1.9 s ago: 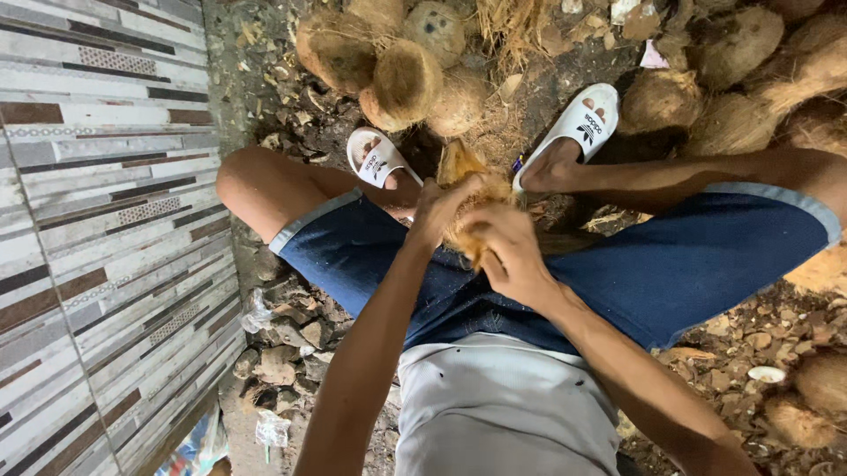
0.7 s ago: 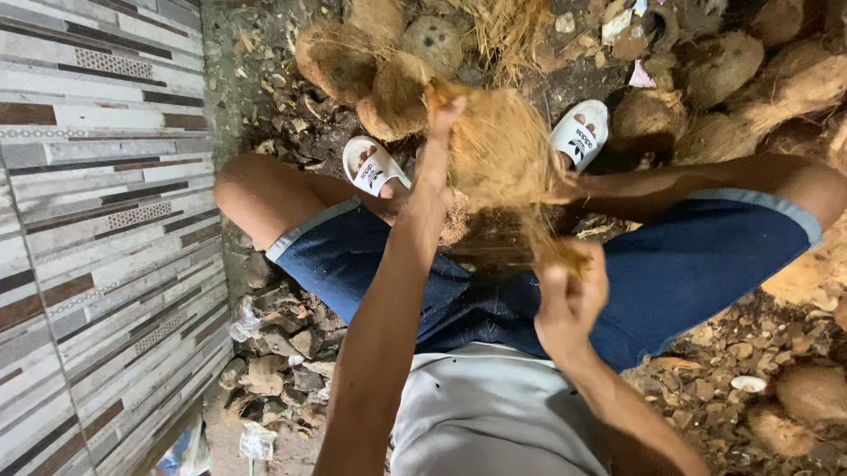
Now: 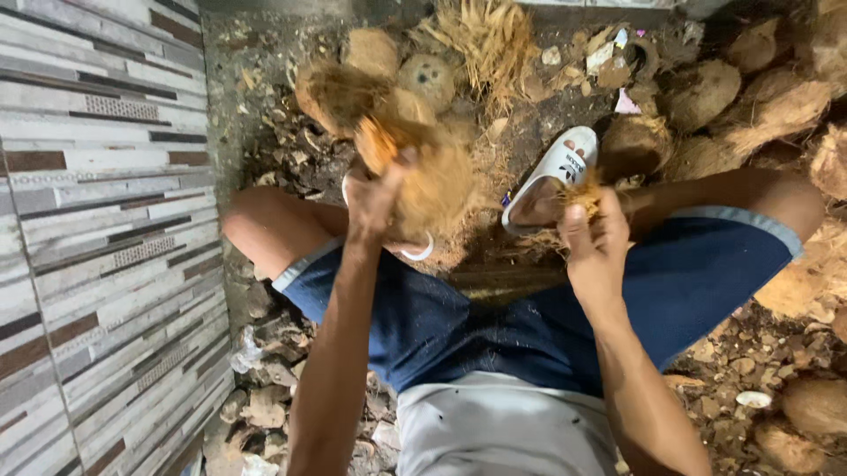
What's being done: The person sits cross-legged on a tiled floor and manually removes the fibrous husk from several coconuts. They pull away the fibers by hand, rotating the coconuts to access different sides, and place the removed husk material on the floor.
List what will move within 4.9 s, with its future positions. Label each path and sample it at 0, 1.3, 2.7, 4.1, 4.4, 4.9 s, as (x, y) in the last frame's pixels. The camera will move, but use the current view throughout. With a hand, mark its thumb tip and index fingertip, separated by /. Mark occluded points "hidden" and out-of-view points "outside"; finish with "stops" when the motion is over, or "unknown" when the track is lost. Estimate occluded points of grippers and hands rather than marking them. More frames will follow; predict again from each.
fibrous brown coconut: (426, 175) (447, 158) hidden (485, 236) (476, 257) (466, 273)
tuft of coconut husk fiber: (577, 204) (517, 79) (518, 28) hidden hidden hidden
left hand: (426, 156)/(400, 156) (450, 161)/(417, 147) unknown
right hand: (584, 210)/(575, 215) (511, 112)/(506, 120) (485, 41)/(532, 41) (541, 214)/(489, 214) (527, 231)/(497, 210) (527, 348)/(500, 296)

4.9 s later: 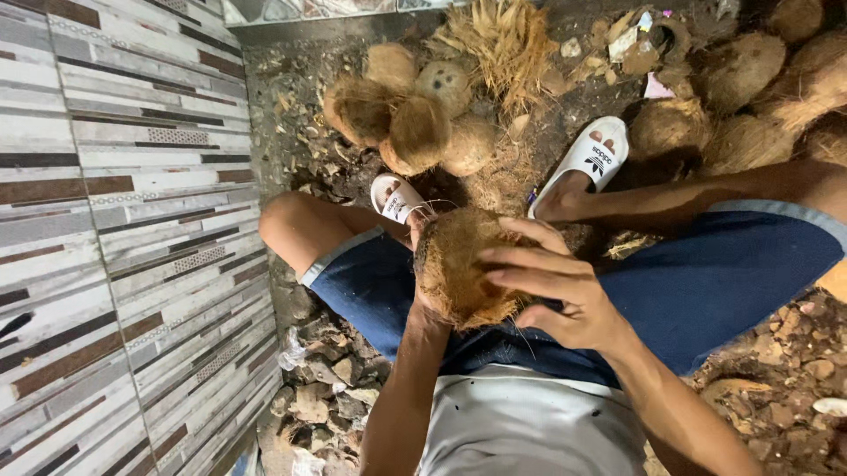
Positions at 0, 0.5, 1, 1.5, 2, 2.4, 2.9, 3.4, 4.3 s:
fibrous brown coconut: (470, 267) (489, 270) (497, 282) (504, 274) (502, 264) (500, 261) (492, 267) (497, 257) (519, 238)
left hand: (415, 219)/(479, 214) (437, 229)/(484, 218) (445, 238)/(483, 224) (458, 237)/(496, 224) (453, 226)/(492, 213) (450, 223)/(489, 210) (441, 220)/(480, 208) (444, 213)/(480, 204) (468, 262)/(451, 217)
right hand: (517, 334)/(490, 284) (529, 324)/(500, 290) (533, 330)/(515, 325) (532, 273)/(519, 288) (529, 318)/(538, 279) (520, 302)/(526, 285) (509, 312)/(514, 306) (525, 279)/(513, 276) (542, 226)/(535, 239)

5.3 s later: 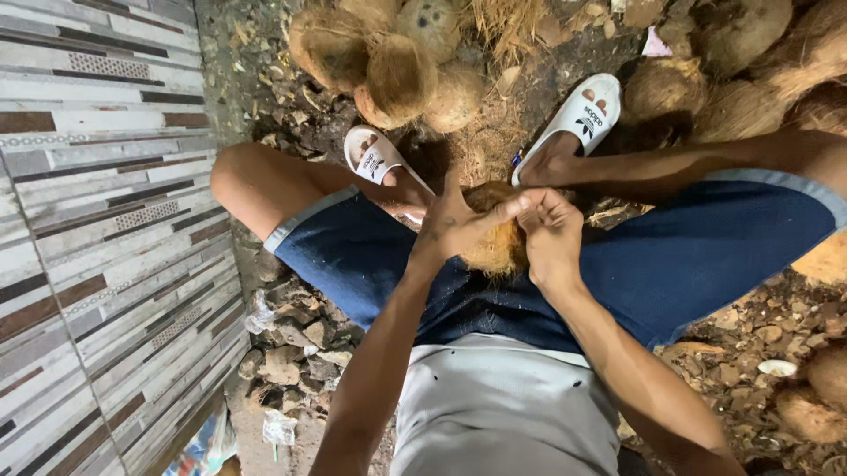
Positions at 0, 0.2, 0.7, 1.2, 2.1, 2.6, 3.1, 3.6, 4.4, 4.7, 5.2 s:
fibrous brown coconut: (494, 229) (492, 228) (498, 226) (495, 226) (498, 226) (495, 226) (492, 228) (497, 224) (502, 218) (511, 214) (502, 215)
left hand: (517, 202)/(454, 160) (514, 196)/(469, 167) (500, 187)/(469, 168) (502, 182)/(467, 164) (513, 182)/(483, 162) (507, 178)/(476, 160) (512, 189)/(481, 146) (518, 193)/(485, 159) (528, 195)/(474, 143) (528, 188)/(481, 168) (526, 193)/(504, 185)
right hand: (520, 200)/(514, 204) (523, 198)/(516, 199) (510, 218)/(508, 203) (509, 215)/(500, 214) (534, 214)/(528, 239) (510, 206)/(510, 229) (533, 222)/(534, 250) (518, 212)/(515, 202) (540, 223)/(541, 250) (558, 209)/(556, 240) (530, 233)/(537, 258)

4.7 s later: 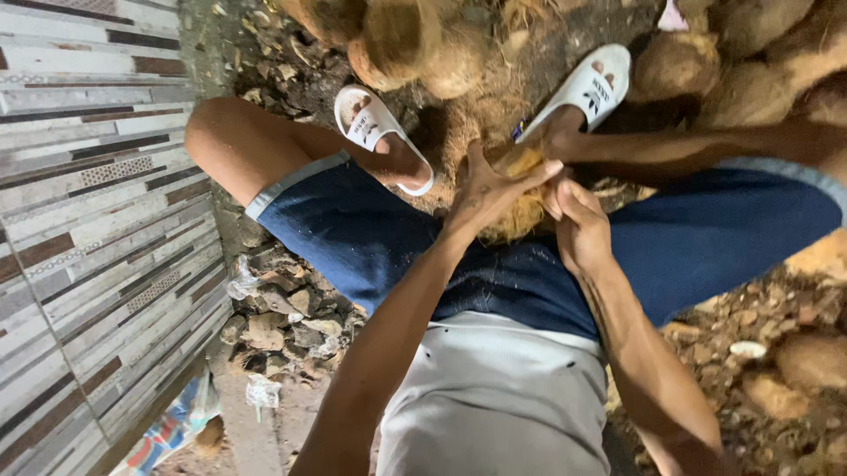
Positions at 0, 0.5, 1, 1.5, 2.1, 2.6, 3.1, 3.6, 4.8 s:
fibrous brown coconut: (516, 194) (506, 195) (503, 192) (493, 188) (512, 167) (508, 170) (514, 148) (502, 145) (479, 146)
orange-brown strip of coconut husk: hidden hidden hidden hidden (541, 162) (558, 159) (594, 156) (620, 108) (589, 112)
left hand: (539, 168)/(487, 143) (534, 173)/(509, 163) (508, 164)/(508, 161) (499, 171)/(500, 162) (494, 128)/(486, 126) (494, 119)/(465, 123) (468, 121)/(458, 118) (471, 126)/(464, 118) (404, 142)/(449, 125)
right hand: (565, 192)/(560, 224) (533, 216)/(537, 241) (499, 229)/(512, 176) (523, 184)/(497, 206) (545, 189)/(524, 171) (572, 160)/(546, 188) (634, 166)/(586, 115) (659, 103)/(616, 157) (669, 83)/(627, 153)

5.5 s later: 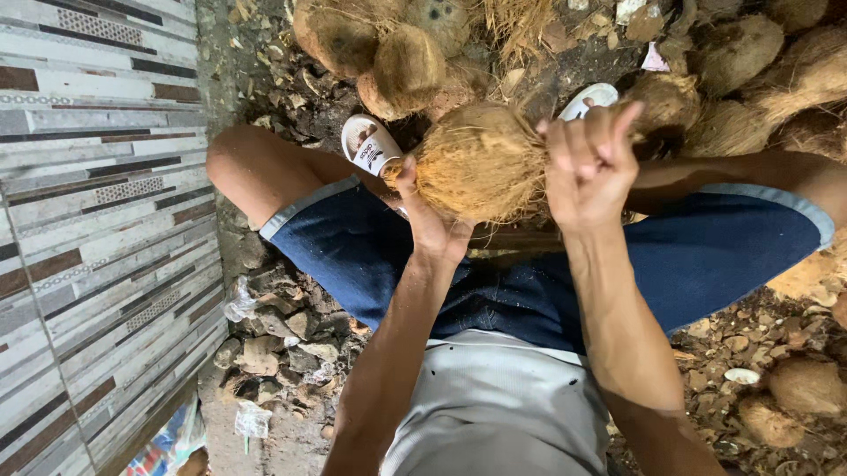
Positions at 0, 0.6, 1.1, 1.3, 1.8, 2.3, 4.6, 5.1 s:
fibrous brown coconut: (480, 163) (466, 149) (414, 137) (406, 146) (430, 155) (438, 147) hidden (446, 145)
orange-brown strip of coconut husk: (582, 143) (607, 184) (661, 159) (573, 144) (547, 132) (521, 96) outside outside
left hand: (412, 162)/(451, 148) (396, 131)/(430, 115) (342, 103)/(363, 94) (351, 107)/(358, 109) (392, 143)/(387, 143) (419, 132)/(416, 123) unknown
right hand: (639, 125)/(608, 158) (608, 172)/(571, 219) (640, 135)/(627, 164) (527, 185)/(539, 179) (540, 157)/(543, 198) (521, 123)/(514, 107) outside (518, 84)/(490, 105)

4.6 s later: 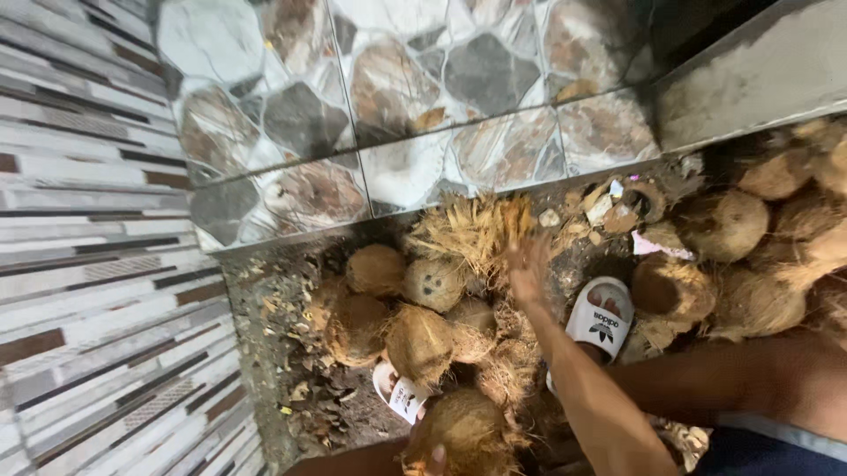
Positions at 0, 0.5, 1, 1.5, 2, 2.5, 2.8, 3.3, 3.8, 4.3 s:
fibrous brown coconut: hidden (474, 475) outside outside outside outside outside outside outside outside
right hand: (514, 243)/(545, 234) (523, 392)/(502, 391) outside outside/(555, 475) outside outside outside outside outside outside

